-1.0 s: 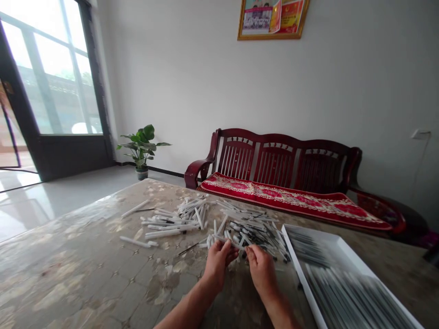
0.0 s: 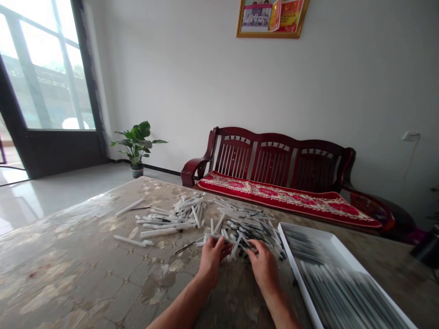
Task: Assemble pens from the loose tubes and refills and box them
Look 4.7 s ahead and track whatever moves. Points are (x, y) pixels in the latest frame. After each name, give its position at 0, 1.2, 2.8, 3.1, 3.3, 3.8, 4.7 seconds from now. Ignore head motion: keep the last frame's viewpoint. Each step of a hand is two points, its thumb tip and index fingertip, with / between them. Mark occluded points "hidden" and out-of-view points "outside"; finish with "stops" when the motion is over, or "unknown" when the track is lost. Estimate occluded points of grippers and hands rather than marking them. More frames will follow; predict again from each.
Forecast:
thin black pen refill: (250, 245) (264, 246) (259, 246) (259, 247) (257, 246) (256, 245) (245, 245)
left hand: (227, 234)/(223, 239) (212, 233)/(210, 222) (186, 210)/(185, 209) (190, 214)/(190, 212) (189, 217)/(191, 217) (215, 230)/(217, 237) (237, 237)/(236, 239)
right hand: (249, 246)/(246, 242) (263, 247)/(260, 242) (259, 248)/(254, 247) (259, 248)/(253, 247) (259, 248)/(253, 247) (256, 247)/(251, 244) (247, 244)/(245, 253)

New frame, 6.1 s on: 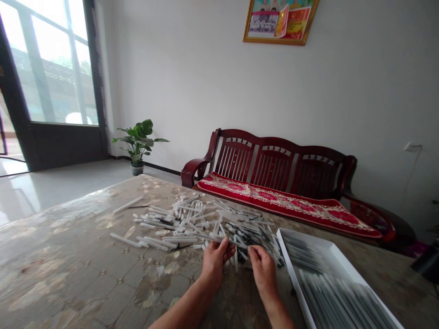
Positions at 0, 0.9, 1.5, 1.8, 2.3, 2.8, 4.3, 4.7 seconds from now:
thin black pen refill: (244, 247) (246, 245) (257, 248) (273, 247) (263, 249) hidden hidden hidden
left hand: (230, 236)/(227, 240) (226, 235)/(224, 239) (223, 233)/(220, 237) (219, 232)/(217, 235) (216, 232)/(216, 233) (235, 243)/(240, 243) (231, 238)/(229, 240) (231, 238)/(229, 241)
right hand: (249, 246)/(247, 250) (251, 247)/(249, 245) (256, 246)/(254, 248) (271, 246)/(271, 248) (260, 250)/(259, 246) (247, 248)/(240, 251) (251, 245)/(247, 249) (249, 246)/(247, 251)

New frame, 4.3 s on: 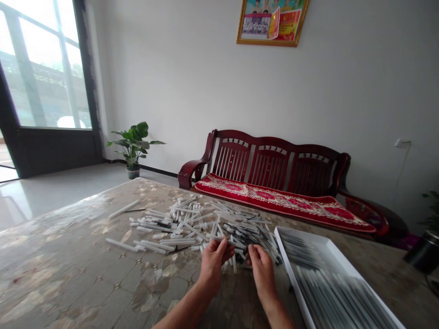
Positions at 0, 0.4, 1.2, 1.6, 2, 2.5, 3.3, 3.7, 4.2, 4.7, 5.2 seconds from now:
grey translucent pen: (226, 241) (229, 242) (229, 242) (224, 241) (214, 237) (225, 242) (229, 247) (233, 246) (227, 250) (230, 252) (244, 247)
left hand: (229, 238)/(227, 241) (229, 238)/(227, 241) (226, 235)/(223, 241) (229, 238)/(226, 244) (219, 232)/(217, 238) (233, 240)/(231, 245) (216, 234)/(217, 237) (219, 231)/(221, 235) (214, 237)/(215, 237) (221, 231)/(221, 235) (221, 233)/(220, 230)
right hand: (249, 245)/(246, 249) (247, 246)/(245, 250) (249, 246)/(246, 247) (252, 245)/(248, 245) (258, 243)/(256, 251) (258, 244)/(252, 245) (241, 251)/(237, 251) (241, 247)/(233, 263) (236, 256)/(230, 253) (232, 253)/(227, 267) (251, 254)/(247, 248)

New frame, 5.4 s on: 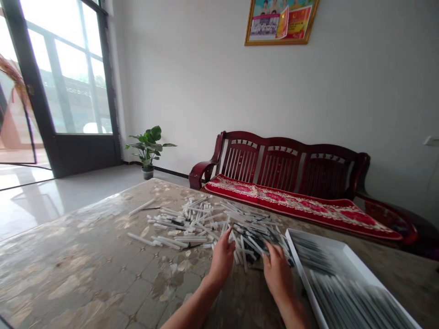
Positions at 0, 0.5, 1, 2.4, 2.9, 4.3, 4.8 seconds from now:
left hand: (237, 241)/(233, 228) (221, 226)/(221, 221) (203, 221)/(205, 218) unknown
right hand: (267, 252)/(264, 243) (267, 254)/(261, 246) (249, 264)/(238, 258) (254, 259)/(244, 257) (253, 250)/(248, 261) (258, 247)/(255, 254) (258, 247)/(254, 255)

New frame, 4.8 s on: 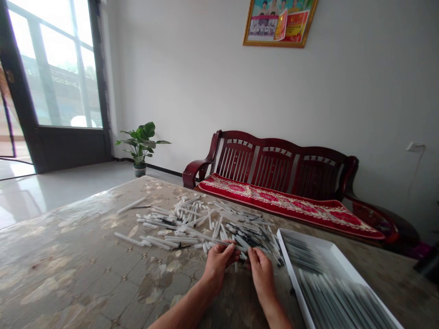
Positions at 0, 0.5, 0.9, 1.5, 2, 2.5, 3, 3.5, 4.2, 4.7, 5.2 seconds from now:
thin black pen refill: (237, 246) (240, 246) (240, 246) (246, 248) (269, 248) (272, 253) (263, 252) (261, 251) (261, 252) hidden hidden
frosted white pen: hidden hidden hidden hidden hidden hidden hidden hidden (194, 225) (237, 251) (236, 248)
left hand: (237, 244)/(234, 243) (237, 244)/(234, 243) (237, 243)/(234, 242) (232, 238)/(229, 242) (222, 231)/(219, 237) (228, 240)/(224, 231) (193, 219)/(195, 216) (195, 220)/(195, 218) (204, 225)/(197, 229) (247, 252)/(243, 253) (235, 241)/(233, 245)
right hand: (249, 247)/(246, 255) (248, 248)/(246, 249) (248, 247)/(246, 248) (251, 249)/(250, 246) (264, 246)/(262, 249) (268, 248)/(269, 249) (260, 250)/(259, 249) (259, 250)/(258, 249) (258, 249)/(256, 248) (248, 250)/(243, 262) (244, 250)/(242, 256)

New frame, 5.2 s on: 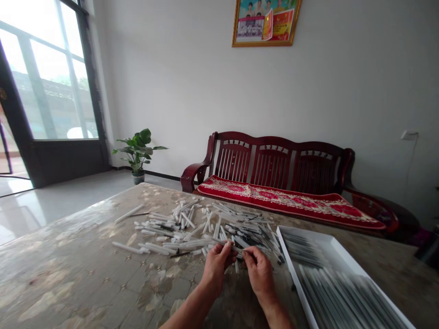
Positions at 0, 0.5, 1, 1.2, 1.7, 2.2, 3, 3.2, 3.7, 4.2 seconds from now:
frosted white pen: (235, 249) (233, 246) (230, 245) (231, 246) (230, 246) (232, 247) (248, 249) (249, 255) (251, 258) hidden
left hand: (233, 241)/(232, 246) (234, 244)/(233, 245) (234, 244)/(233, 244) (236, 244)/(234, 245) (233, 239)/(231, 248) (235, 241)/(232, 248) (241, 258)/(244, 264) (244, 260)/(246, 271) (249, 264)/(243, 279) (225, 250)/(231, 245)
right hand: (243, 250)/(242, 256) (245, 249)/(243, 250) (247, 248)/(245, 246) (246, 248)/(245, 253) (247, 249)/(246, 249) (248, 248)/(246, 251) (262, 243)/(255, 247) (258, 242)/(254, 251) (264, 240)/(256, 247) unknown

